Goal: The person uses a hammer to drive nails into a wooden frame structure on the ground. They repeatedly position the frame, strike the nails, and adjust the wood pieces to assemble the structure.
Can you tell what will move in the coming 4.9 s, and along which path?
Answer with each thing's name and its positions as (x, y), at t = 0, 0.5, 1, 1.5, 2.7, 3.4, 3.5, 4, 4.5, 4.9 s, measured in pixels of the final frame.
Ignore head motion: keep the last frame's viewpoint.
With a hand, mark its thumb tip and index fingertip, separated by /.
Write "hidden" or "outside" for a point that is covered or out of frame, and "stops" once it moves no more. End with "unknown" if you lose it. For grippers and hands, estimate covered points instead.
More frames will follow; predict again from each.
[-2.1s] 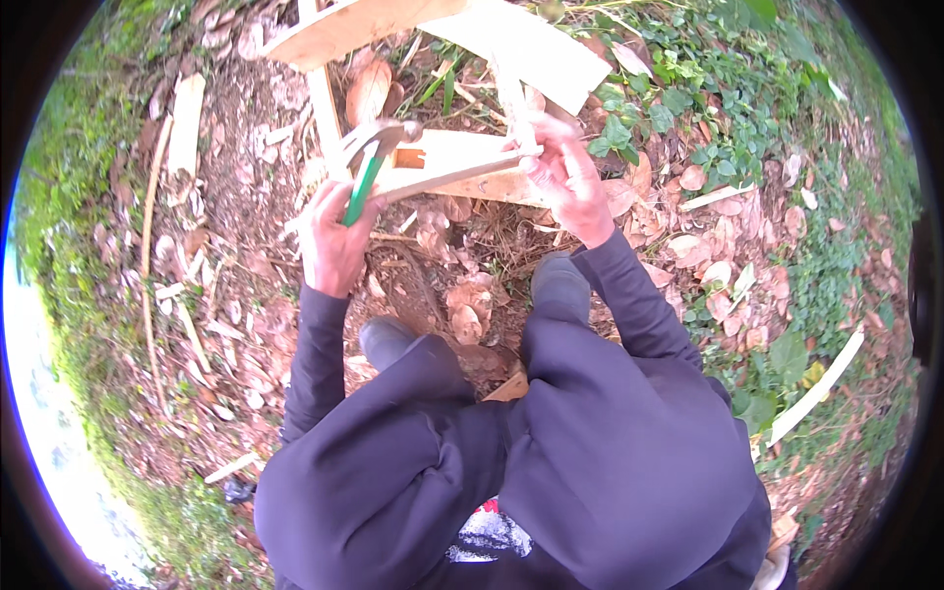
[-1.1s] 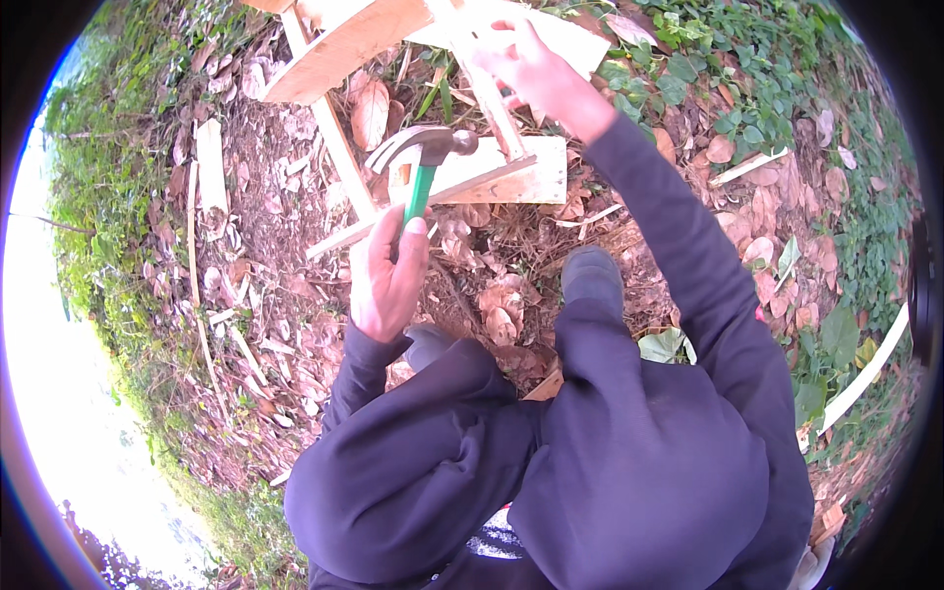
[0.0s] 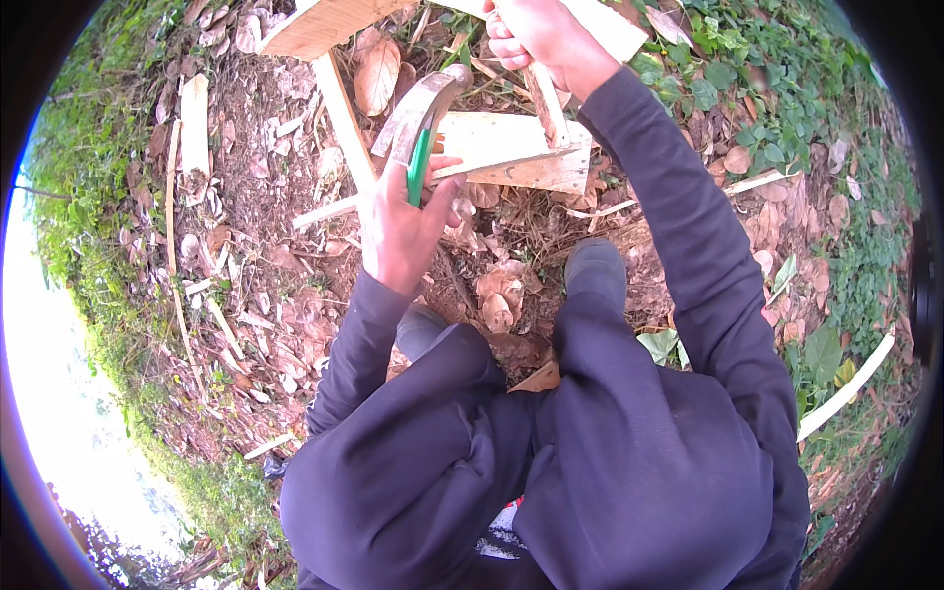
green-handled claw hammer: (417, 165) (418, 170) (418, 171) (422, 174) (422, 180) (409, 161) (430, 167) (468, 179) (416, 150) (460, 175)
wooden frame with cross boards: (391, 32) (390, 34) (387, 37) (387, 37) (389, 38) (386, 38) (382, 42) (385, 49) (382, 53) (377, 58)
left hand: (457, 179)/(441, 157) (456, 182)/(442, 162) (455, 183)/(443, 161) (456, 181)/(447, 160) (456, 184)/(439, 150) (423, 194)/(427, 178) (433, 196)/(440, 167) (464, 204)/(455, 164) (415, 183)/(411, 120) (429, 194)/(427, 147)
right hand: outside/(489, 4) outside/(488, 3) outside/(491, 6) outside/(491, 4) outside/(494, 5) outside/(510, 17) outside/(513, 19) outside/(519, 20) outside/(509, 17) outside/(508, 13)

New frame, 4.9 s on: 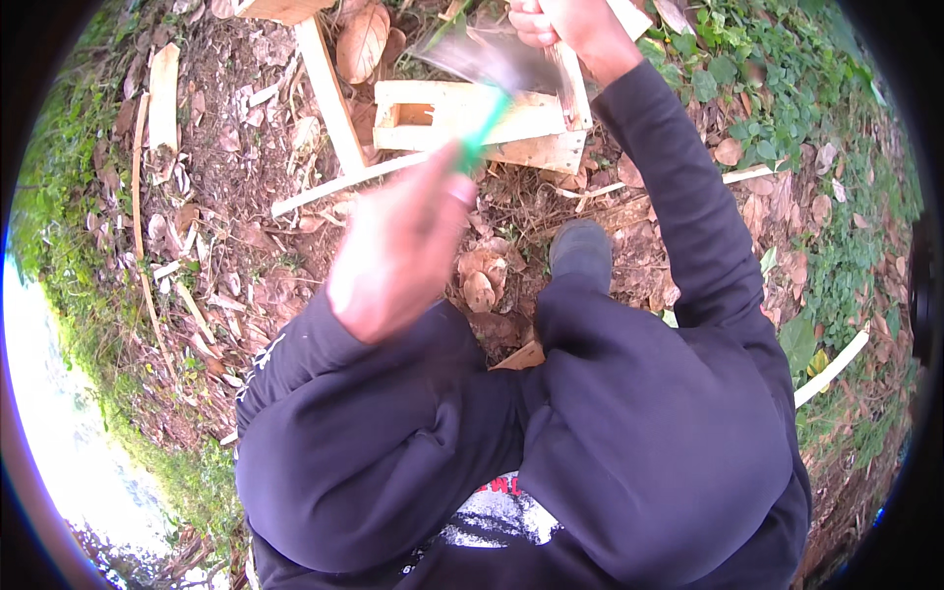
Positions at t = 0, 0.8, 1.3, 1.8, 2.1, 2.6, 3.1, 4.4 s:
green-handled claw hammer: (472, 150) (458, 151) (206, 133) (402, 129) (338, 125) (472, 185) (311, 135) (305, 161)
wooden frame with cross boards: (376, 15) (387, 11) (391, 24) (383, 18) (399, 16) (384, 5) (398, 12) (402, 1)
left hand: (437, 169)/(435, 115) (460, 198)/(443, 137) (265, 144)/(259, 54) (395, 222)/(387, 136) (377, 208)/(380, 132) (440, 228)/(442, 174) (408, 224)/(396, 158) (363, 222)/(389, 185)

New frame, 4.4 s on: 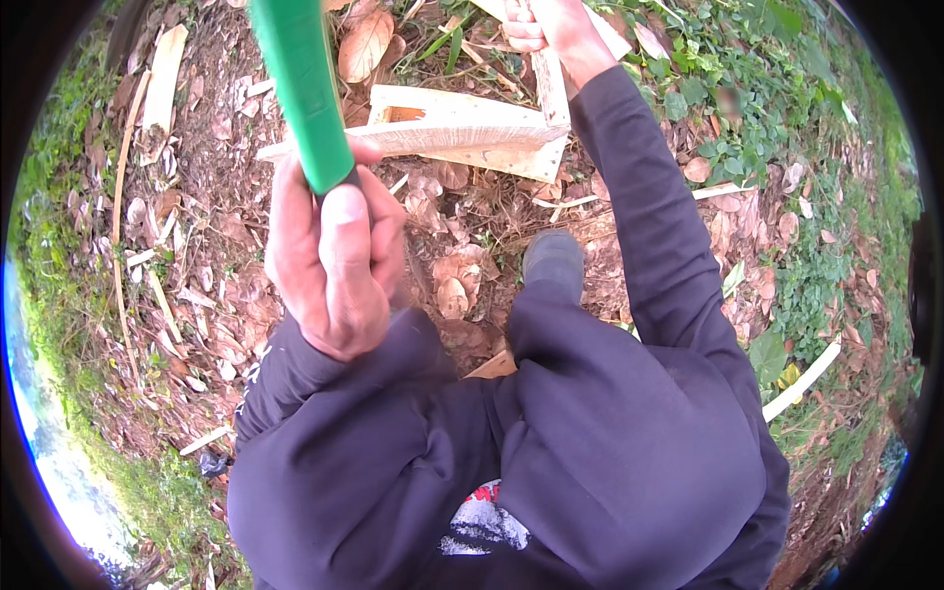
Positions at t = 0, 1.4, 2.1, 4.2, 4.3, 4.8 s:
green-handled claw hammer: (313, 125) (346, 137) (413, 111) (460, 169) (343, 106) (472, 168)
wooden frame with cross boards: (398, 15) (385, 17) (381, 0) outside outside outside
left hand: (359, 185)/(384, 158) (433, 175)/(368, 106) (429, 140)/(404, 118) (438, 212)/(433, 192) (373, 176)/(380, 142) (443, 206)/(441, 164)
right hand: outside outside/(505, 7) outside (523, 137)/(516, 114) stops

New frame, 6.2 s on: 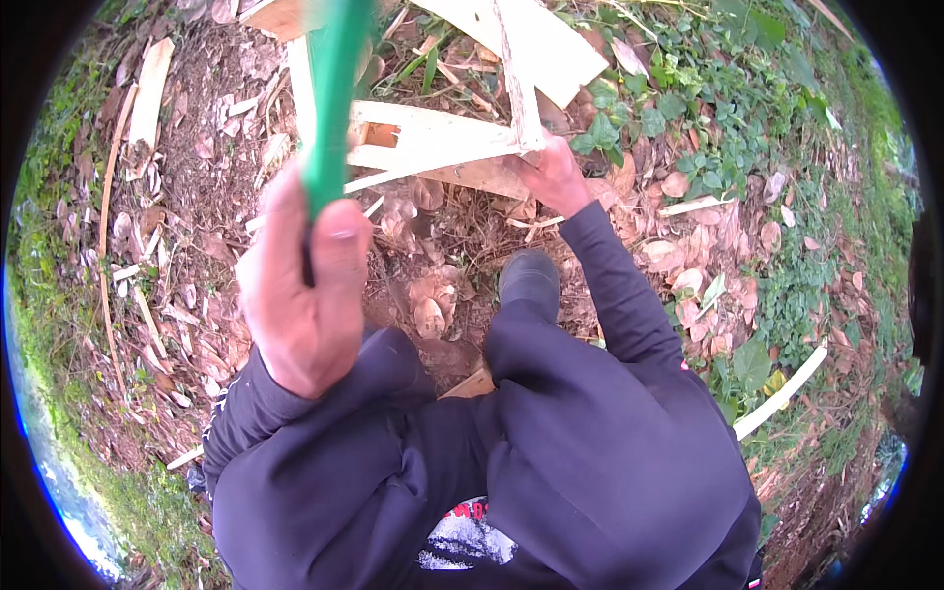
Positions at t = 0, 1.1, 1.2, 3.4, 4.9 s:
green-handled claw hammer: (327, 147) (435, 214) (454, 219) (261, 262) (274, 265)
wooden frame with cross boards: (386, 18) outside outside (357, 2) (281, 23)
left hand: (365, 223)/(360, 179) (426, 267)/(414, 224) (426, 267)/(416, 223) (272, 272)/(254, 268) (312, 175)/(322, 163)
right hand: (506, 160)/(497, 141) (499, 164)/(492, 145) (500, 164)/(493, 144) (512, 159)/(532, 93) (295, 175)/(291, 157)

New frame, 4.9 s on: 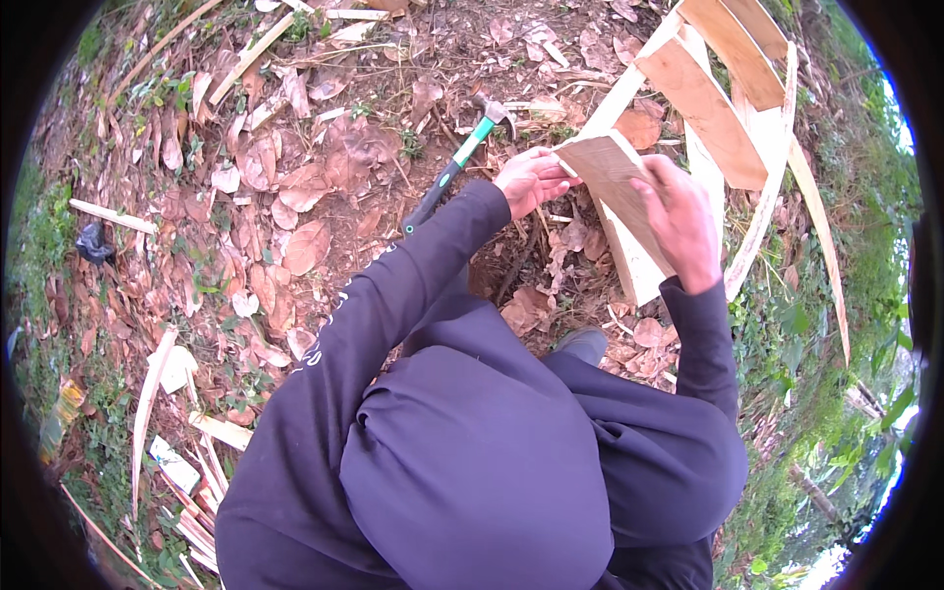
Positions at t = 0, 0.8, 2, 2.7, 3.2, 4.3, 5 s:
wooden frame with cross boards: (705, 115) (743, 95) (823, 134) (840, 219) (796, 213) (763, 235) (762, 245)
left hand: (556, 155)/(564, 156) (608, 102)/(644, 120) (883, 125)/(858, 132) (811, 284)/(806, 235) (755, 299)/(758, 252) (724, 280)/(713, 267) (722, 287)/(709, 272)
right hand: (639, 181)/(644, 170) (718, 184)/(721, 167) (724, 155)/(714, 154) (695, 328)/(696, 304) (658, 320)/(675, 314) (637, 290)/(650, 287) (647, 302)/(653, 293)

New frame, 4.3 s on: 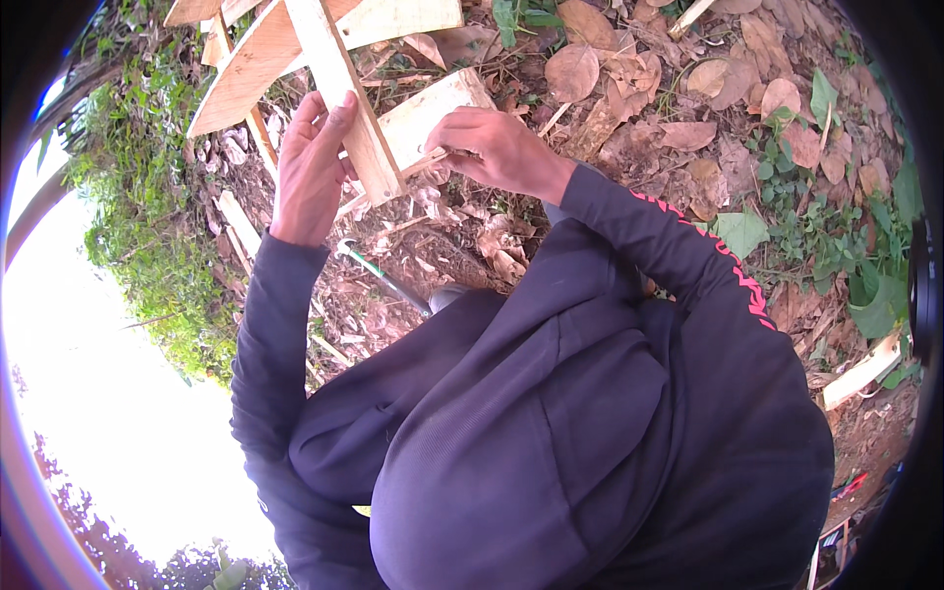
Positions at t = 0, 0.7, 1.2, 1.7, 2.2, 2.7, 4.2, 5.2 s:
wooden frame with cross boards: (263, 59) (270, 55) (271, 63) (259, 76) (261, 77) (264, 78) (263, 80) (262, 86)
left hand: (346, 98)/(356, 94) (366, 81)/(372, 84) (371, 85)/(378, 83) (337, 91)/(359, 93) (394, 195)/(403, 170) stops
right hand: (445, 163)/(435, 149) (440, 174)/(440, 148) (414, 203)/(402, 124) (425, 177)/(379, 124) (427, 181)/(386, 122) (422, 186)/(385, 116) (420, 183)/(373, 134) (425, 182)/(380, 136)

